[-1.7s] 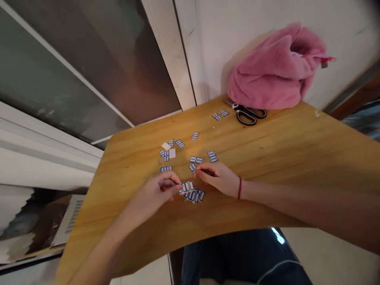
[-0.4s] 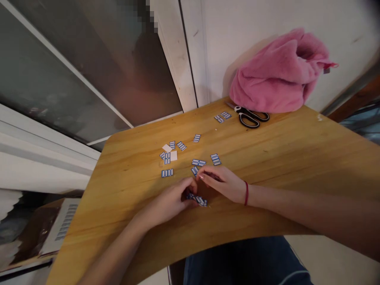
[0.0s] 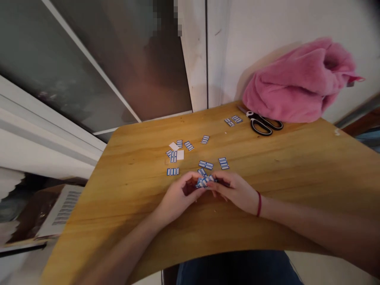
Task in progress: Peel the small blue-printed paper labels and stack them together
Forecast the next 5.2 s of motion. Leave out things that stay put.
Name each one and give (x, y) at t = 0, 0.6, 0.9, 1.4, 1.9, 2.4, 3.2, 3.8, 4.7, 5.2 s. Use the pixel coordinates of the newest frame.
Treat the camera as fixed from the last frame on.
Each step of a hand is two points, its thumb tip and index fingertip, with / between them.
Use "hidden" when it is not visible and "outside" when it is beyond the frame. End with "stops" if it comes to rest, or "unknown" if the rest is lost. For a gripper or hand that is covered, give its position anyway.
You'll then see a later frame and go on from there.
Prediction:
bunch of small blue-printed labels: (205, 182) (206, 179) (208, 182) (207, 186) (208, 186) (206, 182) (206, 179) (207, 182) (203, 186) (203, 193)
left hand: (205, 188)/(203, 182) (201, 177)/(199, 186) (203, 179)/(204, 179) (204, 180)/(203, 186) (205, 181)/(202, 186) (202, 180)/(198, 184) (202, 179)/(194, 183) (206, 184)/(197, 187) (201, 189)/(194, 186) (197, 194)/(199, 195)
right hand: (206, 184)/(212, 192) (207, 177)/(211, 188) (207, 179)/(211, 191) (207, 181)/(209, 192) (207, 178)/(211, 191) (210, 174)/(216, 190) (211, 172)/(218, 191) (208, 175)/(215, 187) (203, 188)/(208, 189) (207, 195)/(203, 190)

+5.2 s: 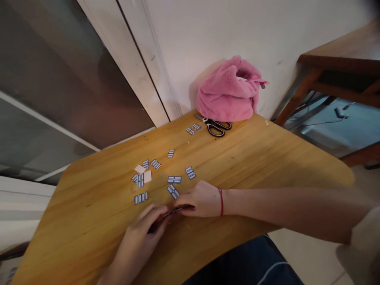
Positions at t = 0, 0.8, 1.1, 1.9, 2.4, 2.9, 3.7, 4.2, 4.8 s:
left hand: (168, 215)/(171, 215) (170, 215)/(171, 217) (171, 216)/(170, 220) (174, 217)/(175, 217) (170, 215)/(171, 216) (172, 215)/(172, 214) (166, 217)/(161, 225) (174, 213)/(173, 212) (173, 212)/(172, 213)

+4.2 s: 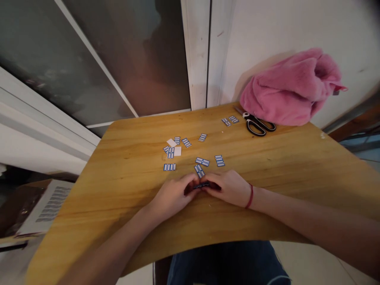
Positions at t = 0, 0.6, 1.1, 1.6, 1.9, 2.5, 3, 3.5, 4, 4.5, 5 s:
bunch of small blue-printed labels: (201, 185) (201, 185) (198, 182) (198, 177) (198, 177) (197, 175) (199, 176) (197, 177) (196, 178) (196, 179) (199, 180)
left hand: (199, 189)/(197, 189) (198, 188)/(197, 189) (194, 185)/(197, 184) (193, 183)/(199, 180) (193, 182)/(200, 178) (196, 182)/(201, 177) (198, 184)/(203, 178) (195, 185)/(202, 179) stops
right hand: (205, 188)/(201, 184) (206, 186)/(204, 184) (205, 181)/(203, 183) (206, 178)/(203, 178) (202, 177)/(203, 175) (202, 177)/(204, 177) (202, 177)/(204, 176) (204, 178)/(204, 178) (204, 181)/(200, 181) stops

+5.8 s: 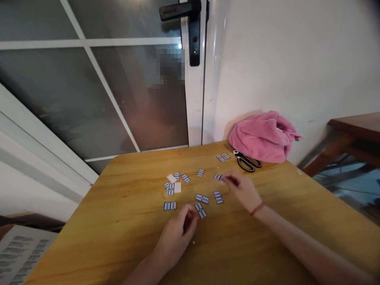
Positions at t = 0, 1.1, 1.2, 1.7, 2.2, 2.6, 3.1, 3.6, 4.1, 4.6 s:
bunch of small blue-printed labels: (219, 178) (232, 161) stops
two-by-two blue label sheet: (202, 199) (202, 199) (202, 199) (202, 199) (202, 199) (206, 200) (202, 210) (201, 216) (203, 219) (205, 225)
two-by-two blue label sheet: (201, 211) (201, 211) (201, 211) (201, 211) (201, 211) (201, 211) (201, 211) (202, 212) (202, 222) (205, 227)
small blue-striped label: (167, 186) (167, 186) (167, 186) (167, 186) (167, 186) (167, 186) (167, 186) (167, 186) (165, 189) (163, 193)
left hand: (196, 219)/(198, 220) (197, 228)/(203, 225) (197, 228)/(203, 226) (195, 217)/(197, 220) (169, 192)/(170, 192) (166, 191)/(166, 189) (161, 188)/(163, 185) (167, 190)/(168, 183) (169, 193)/(171, 187) (167, 198)/(167, 191)
right hand: (224, 181)/(222, 183) (236, 161)/(235, 159) (236, 161)/(236, 158) (237, 160)/(236, 158) (207, 199)/(207, 191) (208, 201)/(210, 200) (206, 213)/(203, 212) (207, 220)/(205, 221) (205, 220)/(202, 217) (206, 225)/(206, 224)

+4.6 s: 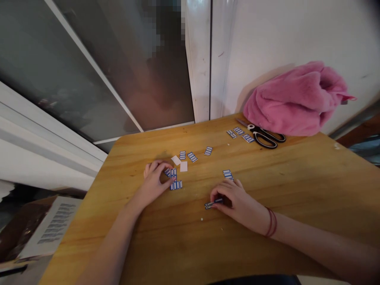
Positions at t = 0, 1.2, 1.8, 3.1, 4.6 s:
two-by-two blue label sheet: (213, 203) (217, 190) (213, 190) (214, 198) hidden
two-by-two blue label sheet: (213, 205) (216, 192) (213, 190) (214, 198) hidden
two-by-two blue label sheet: (173, 173) (194, 186) (207, 191) (214, 199) (209, 201)
small blue-striped label: (228, 175) (228, 175) (228, 175) (228, 175) (228, 166)
left hand: (173, 177)/(173, 170) (186, 182)/(184, 184) (205, 195)/(199, 190) (205, 201)/(207, 198) (196, 169)/(202, 168)
right hand: (214, 203)/(214, 202) (216, 190)/(214, 191) (213, 192)/(211, 187) (213, 201)/(211, 198) (225, 171)/(224, 159)

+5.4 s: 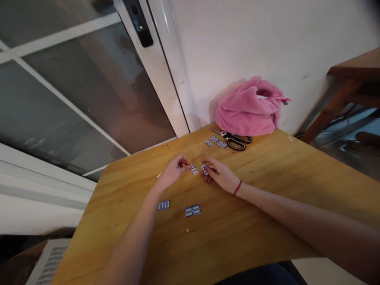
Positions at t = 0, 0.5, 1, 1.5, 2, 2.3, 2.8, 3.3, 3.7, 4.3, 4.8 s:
small blue-striped label: (205, 169) (201, 176) (201, 175) (201, 174) (201, 179) (200, 178) (200, 176) (202, 179) (201, 176) (205, 178) (207, 181)
small blue-striped label: (194, 169) (200, 174) (201, 174) (201, 174) hidden hidden hidden hidden hidden hidden hidden
small blue-striped label: (167, 171) (167, 171) (168, 171) (186, 171) (199, 175) (200, 176) (200, 175) hidden hidden hidden hidden
small blue-striped label: (174, 171) (174, 171) (174, 171) (174, 171) (174, 171) (176, 171) (182, 175) (200, 176) (201, 172) hidden hidden
small blue-striped label: (155, 194) (155, 194) (155, 194) (155, 194) (155, 194) (155, 194) (155, 194) (155, 194) (175, 182) (202, 165) (199, 167)
left hand: (192, 165)/(190, 165) (193, 170)/(191, 171) (169, 172)/(167, 169) (186, 171)/(182, 168) (198, 175)/(194, 172) (175, 171)/(173, 167) (182, 171)/(180, 171) (199, 173)/(196, 174) (179, 166)/(179, 174) (165, 205)/(165, 205) (164, 206)/(165, 205)
right hand: (205, 168)/(202, 164) (200, 176)/(198, 178) (200, 177)/(200, 176) (201, 173)/(199, 176) (199, 180)/(198, 181) (199, 177)/(198, 179) (200, 176)/(198, 177) (202, 177)/(198, 178) (201, 173)/(199, 177) (202, 169)/(203, 182) (200, 171)/(205, 184)

